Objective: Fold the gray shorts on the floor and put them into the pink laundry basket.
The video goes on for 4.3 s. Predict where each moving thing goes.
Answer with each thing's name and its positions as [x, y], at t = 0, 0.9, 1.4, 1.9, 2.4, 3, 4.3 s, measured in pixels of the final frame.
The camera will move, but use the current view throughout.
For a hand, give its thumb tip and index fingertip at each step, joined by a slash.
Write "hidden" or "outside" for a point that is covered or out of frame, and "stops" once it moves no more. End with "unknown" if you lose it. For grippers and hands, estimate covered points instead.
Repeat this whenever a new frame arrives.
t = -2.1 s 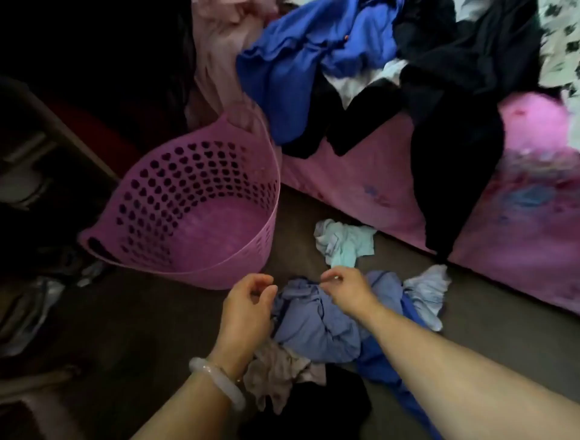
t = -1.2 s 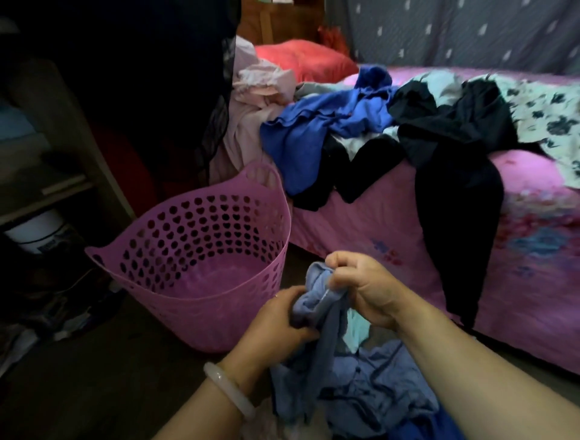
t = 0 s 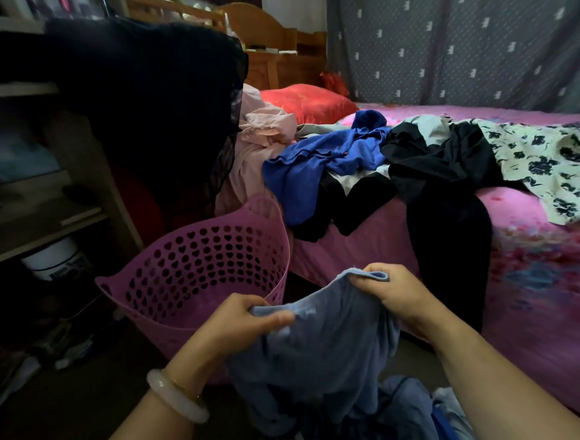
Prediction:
gray-blue shorts: [317, 349] [313, 356] [305, 357] [308, 379] [295, 342] [293, 284] [209, 327]
left hand: [292, 315]/[275, 325] [258, 277]/[247, 289] [297, 289]/[302, 285] [295, 316]/[295, 303] [297, 299]/[298, 300] [270, 271]/[269, 305] [307, 320]/[311, 319]
right hand: [348, 280]/[359, 290] [368, 265]/[353, 270] [313, 306]/[303, 265] [307, 319]/[296, 327] [297, 327]/[310, 292] [306, 266]/[294, 268] [341, 371]/[339, 371]

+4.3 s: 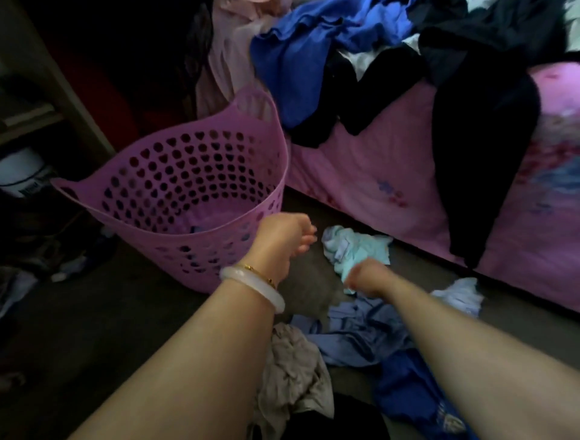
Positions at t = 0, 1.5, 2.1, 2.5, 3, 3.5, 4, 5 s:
gray-blue shorts: [361, 332] [342, 251] [347, 247] [339, 258] [319, 246] [307, 254] [284, 246] [313, 274]
left hand: [308, 224]/[313, 223] [263, 208]/[262, 202] [298, 211]/[313, 219] [318, 225]/[321, 220] [224, 157]/[240, 164] [177, 149]/[192, 158] [143, 147]/[150, 155] [328, 234]/[339, 226]
right hand: [341, 276]/[339, 277] [349, 180]/[346, 169] [358, 120]/[320, 141] [357, 134]/[315, 163] [382, 160]/[343, 187] [393, 157]/[369, 163] [375, 264]/[356, 244] [303, 184]/[302, 196]

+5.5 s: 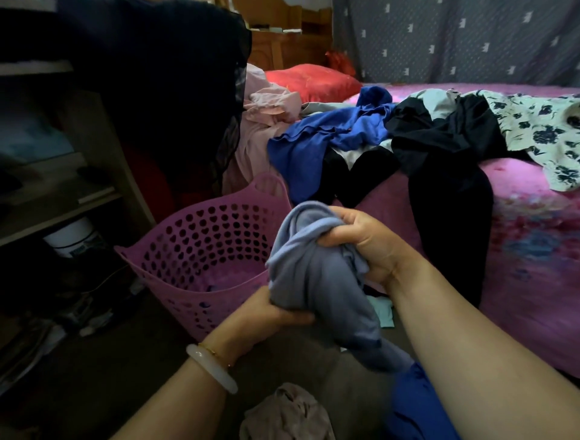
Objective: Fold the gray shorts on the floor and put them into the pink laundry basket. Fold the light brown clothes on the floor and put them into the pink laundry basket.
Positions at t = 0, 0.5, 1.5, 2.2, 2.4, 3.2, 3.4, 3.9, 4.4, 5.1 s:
gray-blue shorts: [322, 281] [292, 300] [227, 280] stops
light brown garment: [287, 415] [287, 415] [287, 415] [287, 415] [277, 424] [293, 314] [296, 311] [327, 299] [317, 292] [287, 306]
left hand: [317, 321]/[314, 291] [285, 271]/[290, 264] [201, 218]/[181, 203] [263, 284]/[263, 271] [266, 311]/[267, 295] [273, 267]/[270, 271] [279, 259]/[276, 264] [316, 286]/[319, 277] [310, 317]/[312, 268] [281, 247]/[279, 243]
right hand: [317, 240]/[300, 221] [297, 301]/[290, 262] [260, 212]/[266, 215] [298, 402]/[313, 391] [280, 367]/[273, 375] [298, 268]/[305, 251] [340, 282]/[329, 280] [325, 246]/[312, 249] [306, 230]/[306, 240] [287, 283]/[282, 269]

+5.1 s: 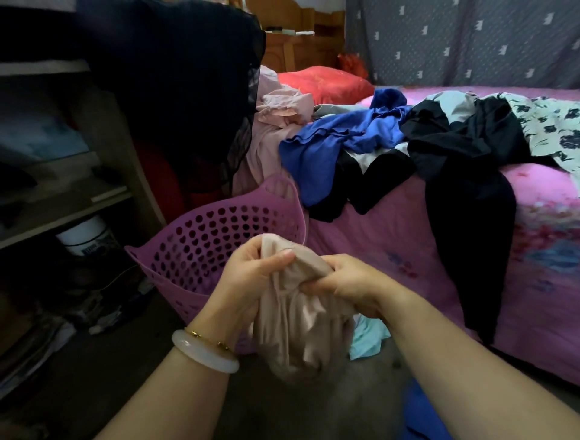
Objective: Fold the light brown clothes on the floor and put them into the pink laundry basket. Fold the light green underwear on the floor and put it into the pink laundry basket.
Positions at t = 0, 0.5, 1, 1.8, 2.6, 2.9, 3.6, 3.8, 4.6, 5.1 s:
light brown garment: [299, 313] [266, 206] [240, 284] stops
light green underwear: [368, 335] [368, 335] [368, 335] [361, 282] [347, 284] [320, 312] [333, 288] [354, 294] [327, 296] [315, 306]
left hand: [295, 252]/[292, 248] [251, 204]/[244, 194] [242, 224]/[228, 212] [318, 272]/[315, 256] [311, 311]/[322, 267] [311, 270]/[310, 270] [283, 331]/[277, 322] [298, 351]/[290, 347] [252, 272]/[259, 271] [309, 301]/[316, 296]
right hand: [300, 289]/[294, 275] [278, 186]/[267, 189] [356, 256]/[358, 248] [358, 289]/[358, 295] [354, 271]/[342, 258] [316, 291]/[300, 260] [369, 210]/[366, 211] [383, 203]/[380, 199] [376, 256]/[382, 269] [325, 296]/[306, 271]

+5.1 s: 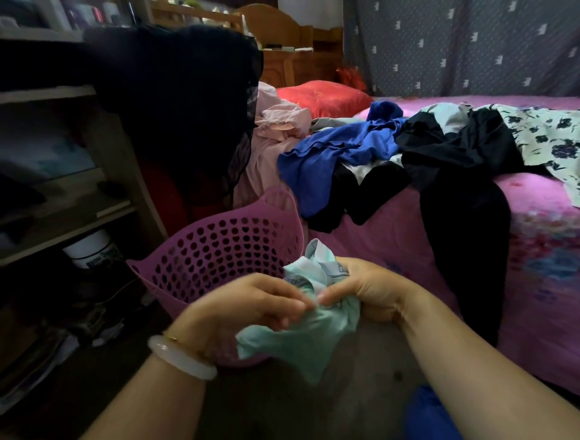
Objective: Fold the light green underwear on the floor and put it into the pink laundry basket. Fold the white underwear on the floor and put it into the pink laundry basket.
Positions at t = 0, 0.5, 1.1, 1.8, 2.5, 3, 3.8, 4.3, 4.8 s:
light green underwear: [310, 318] [302, 318] [249, 236] [236, 285] stops
white underwear: [465, 395] [465, 395] [465, 395] [465, 395] [392, 347] [329, 305] [303, 333] [319, 332] [314, 334]
blue T-shirt: [430, 415] [430, 415] [430, 415] [430, 415] [453, 382] [321, 387] [320, 401] stops
left hand: [302, 313]/[309, 308] [286, 293]/[292, 289] [215, 208]/[217, 203] [337, 279]/[330, 268] [392, 319]/[384, 337] [289, 343]/[314, 319] [289, 321]/[282, 302] [292, 301]/[281, 298] [278, 289]/[296, 286]
right hand: [317, 307]/[300, 283] [303, 296]/[303, 270] [262, 209]/[268, 214] [424, 324]/[422, 319] [425, 372]/[412, 362] [346, 273]/[363, 266] [368, 260]/[355, 243] [349, 274]/[363, 273] [306, 287]/[305, 284]

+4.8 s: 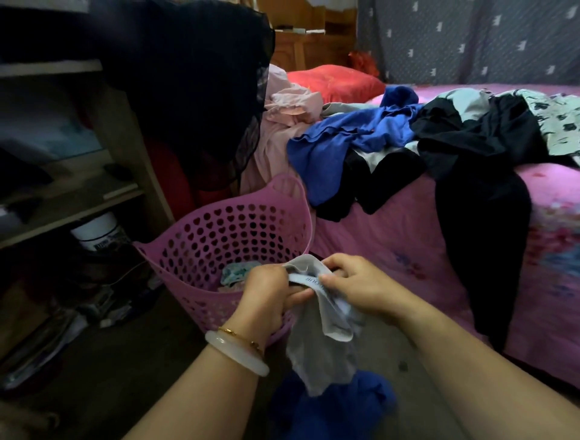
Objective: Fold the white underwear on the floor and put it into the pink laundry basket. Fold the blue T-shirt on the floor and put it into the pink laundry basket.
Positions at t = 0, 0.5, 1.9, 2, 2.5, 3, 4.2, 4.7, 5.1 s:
white underwear: [322, 322] [326, 293] [285, 264] [268, 262] [221, 285] stops
blue T-shirt: [333, 408] [333, 408] [333, 408] [333, 408] [333, 408] [333, 408] [334, 322] [320, 318] [367, 342]
left hand: [287, 275]/[305, 273] [286, 269]/[286, 267] [243, 238]/[239, 244] [224, 227]/[219, 231] [203, 219]/[189, 201] [303, 253]/[305, 242] [272, 287]/[282, 286] [283, 260]/[298, 231] [338, 301]/[331, 264]
right hand: [316, 275]/[314, 271] [334, 266]/[332, 267] [319, 235]/[328, 243] [300, 229]/[314, 240] [248, 250]/[256, 246] [337, 325]/[332, 328] [380, 273]/[373, 266] [353, 272]/[350, 266] [360, 256]/[375, 241]

